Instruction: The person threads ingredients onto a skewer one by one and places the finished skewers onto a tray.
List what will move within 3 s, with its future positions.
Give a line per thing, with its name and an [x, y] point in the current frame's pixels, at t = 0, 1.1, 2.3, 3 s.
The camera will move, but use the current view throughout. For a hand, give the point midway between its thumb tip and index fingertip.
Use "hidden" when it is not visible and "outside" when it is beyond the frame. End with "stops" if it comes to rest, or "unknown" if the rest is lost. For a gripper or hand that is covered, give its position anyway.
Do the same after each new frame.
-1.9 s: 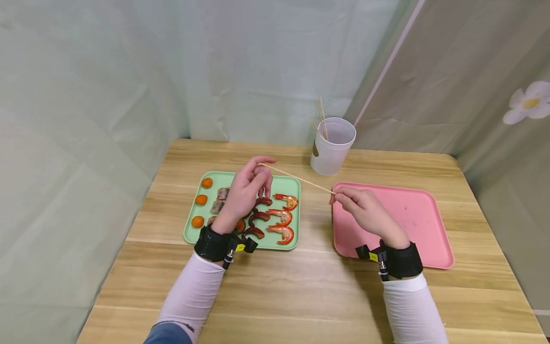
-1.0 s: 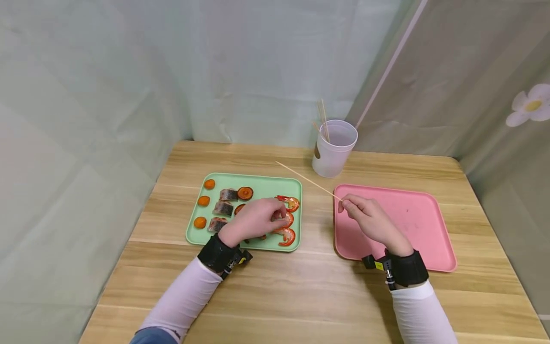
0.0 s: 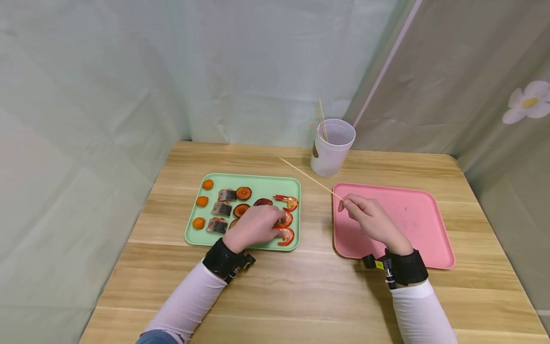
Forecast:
orange shrimp: [287, 235] [283, 233] [269, 164] hidden
left hand: [275, 231] [269, 233] [259, 171] unknown

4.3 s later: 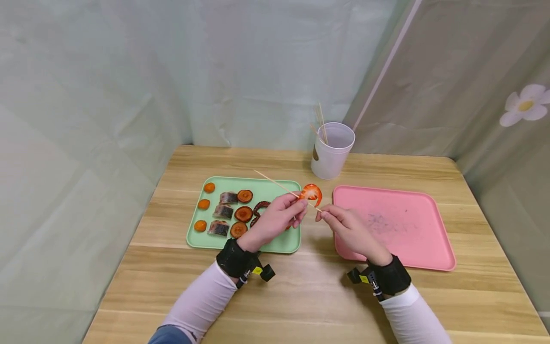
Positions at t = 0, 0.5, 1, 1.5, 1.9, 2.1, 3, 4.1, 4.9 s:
wooden skewer: [296, 195] [296, 198] [296, 196] [300, 194] [307, 189] stops
orange shrimp: [312, 191] [316, 197] [316, 198] [319, 196] [326, 192] stops
orange shrimp: hidden hidden hidden hidden [285, 221] [285, 221] [285, 221] [287, 221] [284, 195]
left hand: [297, 207] [303, 213] [302, 213] [298, 199] [284, 200] [279, 202] [274, 214] [274, 218] [274, 197]
right hand: [311, 218] [310, 218] [309, 218] [311, 216] [318, 212] [319, 211] stops

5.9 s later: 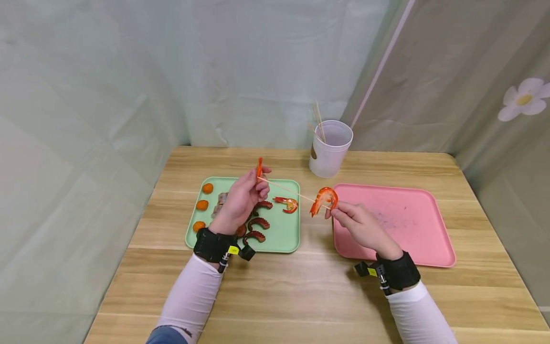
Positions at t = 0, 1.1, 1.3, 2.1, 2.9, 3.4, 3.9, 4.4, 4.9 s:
orange shrimp: [260, 168] [267, 165] [269, 166] [270, 167] [287, 178] [298, 185] [297, 185] [298, 185] [307, 178]
left hand: [253, 171] [254, 175] [256, 177] [258, 181] [273, 192] [283, 200] [282, 200] [285, 197] [277, 181]

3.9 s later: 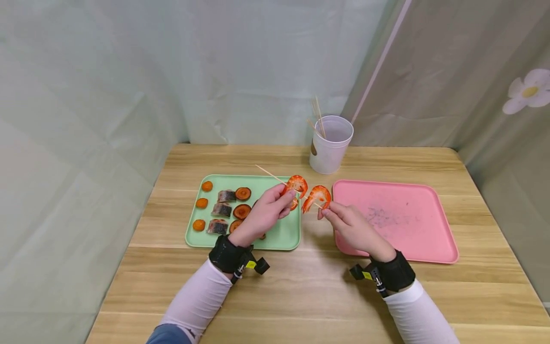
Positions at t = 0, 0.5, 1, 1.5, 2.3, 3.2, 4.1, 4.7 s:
wooden skewer: [300, 194] [300, 193] [310, 185] stops
orange shrimp: [319, 194] [320, 193] [329, 187] stops
orange shrimp: [297, 183] [298, 182] [306, 175] [309, 173] [309, 173] [310, 173] stops
orange shrimp: [294, 204] [294, 204] [294, 204] [294, 204] [291, 201] [291, 197] [279, 169] [272, 156]
left hand: [282, 198] [284, 195] [277, 179] [278, 187] [277, 197] [276, 198] [266, 170] [258, 168]
right hand: [313, 216] [314, 214] [322, 208] stops

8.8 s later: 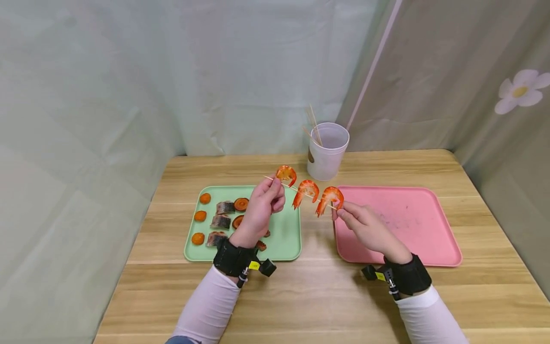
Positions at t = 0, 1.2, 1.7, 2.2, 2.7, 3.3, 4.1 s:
wooden skewer: [308, 197] [307, 199] [310, 196] [377, 200] [432, 217] [436, 230] [436, 236]
orange shrimp: [331, 195] [329, 197] [332, 195] [395, 207] [446, 225] [449, 239] [444, 241]
orange shrimp: [307, 188] [305, 192] [307, 189] [374, 193] [429, 206] [434, 221] [431, 222]
orange shrimp: [286, 174] [287, 176] [290, 174] [359, 176] [421, 193] [425, 205] [426, 206]
left hand: [268, 186] [267, 187] [273, 186] [269, 174] stops
right hand: [326, 216] [326, 220] [329, 218] [391, 228] [438, 237] [446, 253] [456, 258]

